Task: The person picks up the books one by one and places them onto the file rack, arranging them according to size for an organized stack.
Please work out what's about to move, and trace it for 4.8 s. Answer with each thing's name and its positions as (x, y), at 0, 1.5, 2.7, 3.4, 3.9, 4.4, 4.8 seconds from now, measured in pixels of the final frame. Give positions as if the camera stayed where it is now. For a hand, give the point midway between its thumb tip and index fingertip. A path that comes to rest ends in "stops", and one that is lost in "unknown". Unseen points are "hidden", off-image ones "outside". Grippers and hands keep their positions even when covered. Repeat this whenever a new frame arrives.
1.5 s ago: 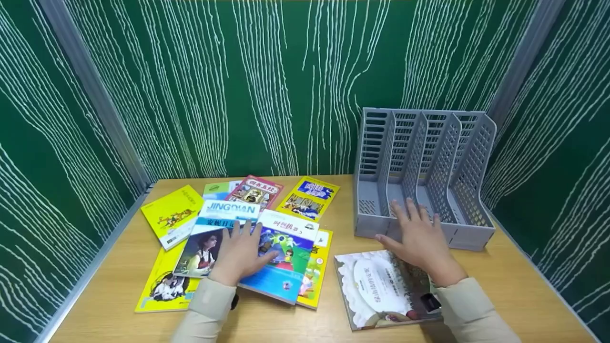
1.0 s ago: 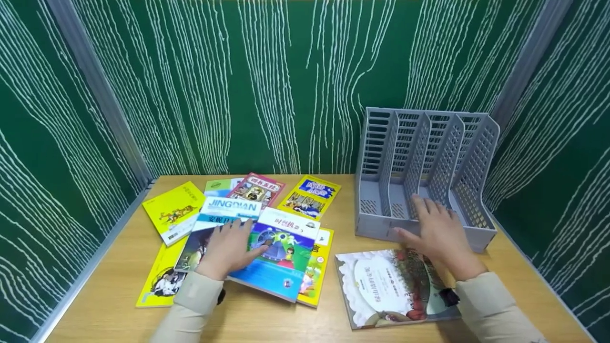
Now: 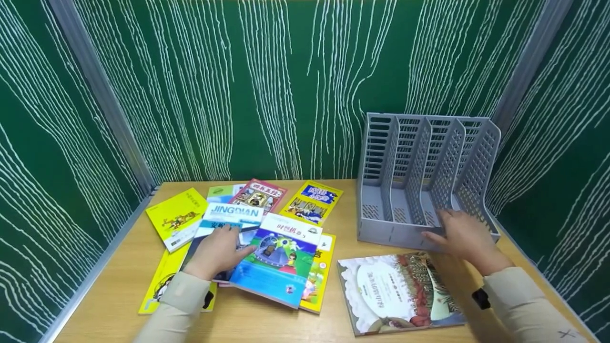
blue and white book with cartoon cover: (276, 260) (276, 260) (280, 259) (285, 253) (287, 249) (289, 243) (290, 226)
left hand: (259, 235) (279, 244) (277, 244) (278, 237) (283, 230) (283, 224) (280, 214)
right hand: (441, 221) (437, 234) stops

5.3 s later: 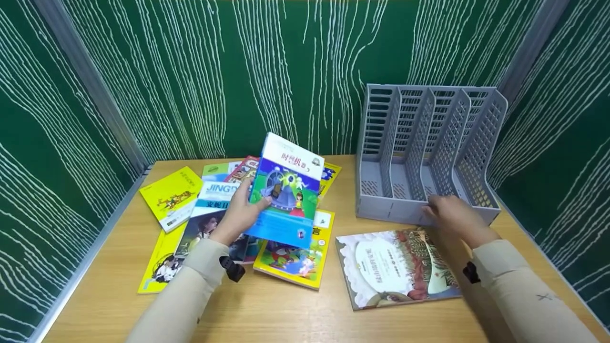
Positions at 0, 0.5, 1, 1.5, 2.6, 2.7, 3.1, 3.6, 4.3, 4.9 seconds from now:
blue and white book with cartoon cover: (285, 190) (290, 178) (311, 174) (339, 178) (350, 183) (353, 180) (368, 166) (395, 147) (403, 138) (393, 141)
left hand: (276, 184) (286, 182) (310, 185) (333, 197) (346, 209) (348, 210) (333, 205) (291, 193) (234, 197) (216, 213)
right hand: (438, 209) (430, 188) (393, 177) (373, 175) (379, 179) (381, 177) (400, 165) (426, 146) (427, 134) (411, 136)

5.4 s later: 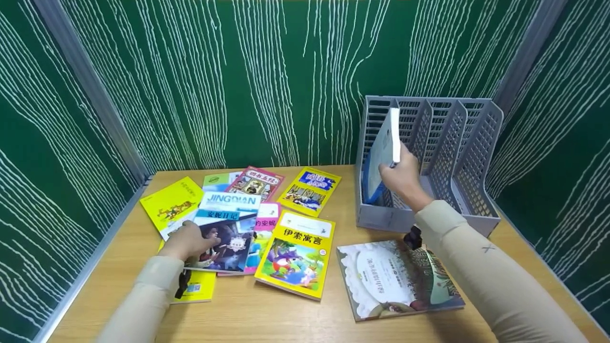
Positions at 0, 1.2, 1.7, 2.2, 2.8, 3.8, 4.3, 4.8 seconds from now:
blue and white book with cartoon cover: (383, 154) (361, 156) (365, 155) (365, 156) (375, 151) stops
teal and white JINGDIAN book: (224, 231) (221, 229) (223, 226) (227, 221) (234, 205) (269, 169) (305, 172) (334, 186)
left hand: (216, 234) (215, 236) (213, 230) (218, 217) (226, 204) (267, 185) (295, 196) (319, 209)
right hand: (399, 149) (378, 151) (373, 152) (378, 153) (389, 146) (386, 142) (379, 158) (367, 179)

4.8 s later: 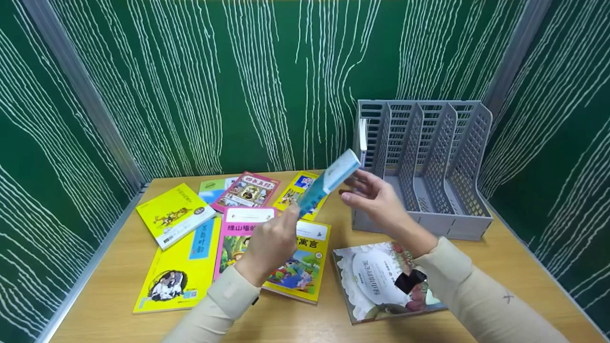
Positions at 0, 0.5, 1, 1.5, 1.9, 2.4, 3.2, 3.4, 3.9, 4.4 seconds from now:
teal and white JINGDIAN book: (322, 188) (328, 196) (336, 197) (346, 180) (375, 163) (407, 143) (422, 143) (414, 149) (395, 155) (381, 159)
left hand: (313, 212) (324, 225) (327, 224) (318, 212) (309, 210) (322, 226) (359, 268) (366, 280) (374, 304) (375, 305)
right hand: (360, 182) (354, 189) (361, 195) (379, 183) (408, 168) (444, 151) (449, 153) (438, 156) (413, 169) (396, 167)

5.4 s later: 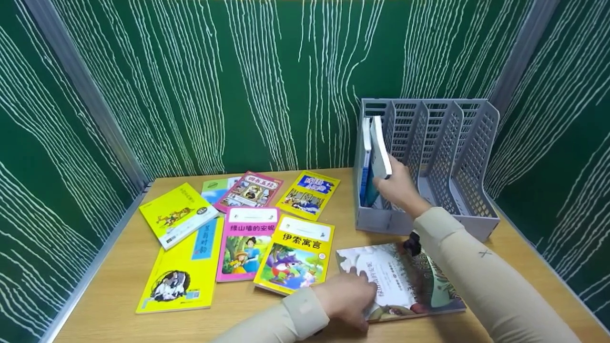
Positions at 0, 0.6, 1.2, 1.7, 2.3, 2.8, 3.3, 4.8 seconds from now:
book with white lace oval and floral cover: (400, 281) (401, 280) (400, 284) (400, 282) (401, 275) (400, 262) (364, 244) (350, 227)
left hand: (378, 312) (380, 310) (374, 300) (370, 290) (376, 270) (368, 258) (353, 248) (330, 210)
right hand: (389, 162) (384, 157) (381, 161) (386, 171) (382, 188) (379, 213) (375, 247) (376, 225)

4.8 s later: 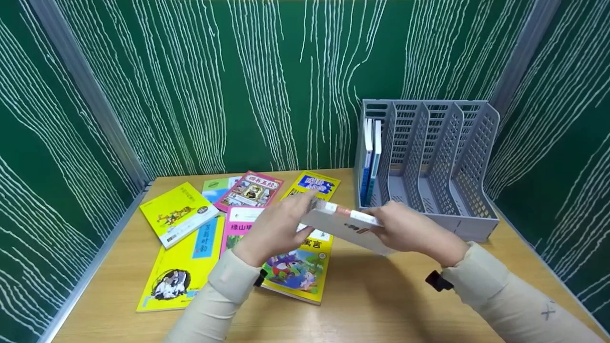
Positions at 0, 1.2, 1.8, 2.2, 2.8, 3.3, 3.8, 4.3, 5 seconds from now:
book with white lace oval and floral cover: (352, 227) (404, 182) (419, 157) (408, 147) (394, 148) (387, 152) (386, 157) (382, 161) (378, 164)
left hand: (331, 209) (276, 217) (271, 227) (272, 230) (275, 232) (285, 238) (294, 245) stops
right hand: (377, 224) (431, 182) (443, 156) (428, 150) (402, 148) (396, 154) (397, 163) (390, 176) (386, 184)

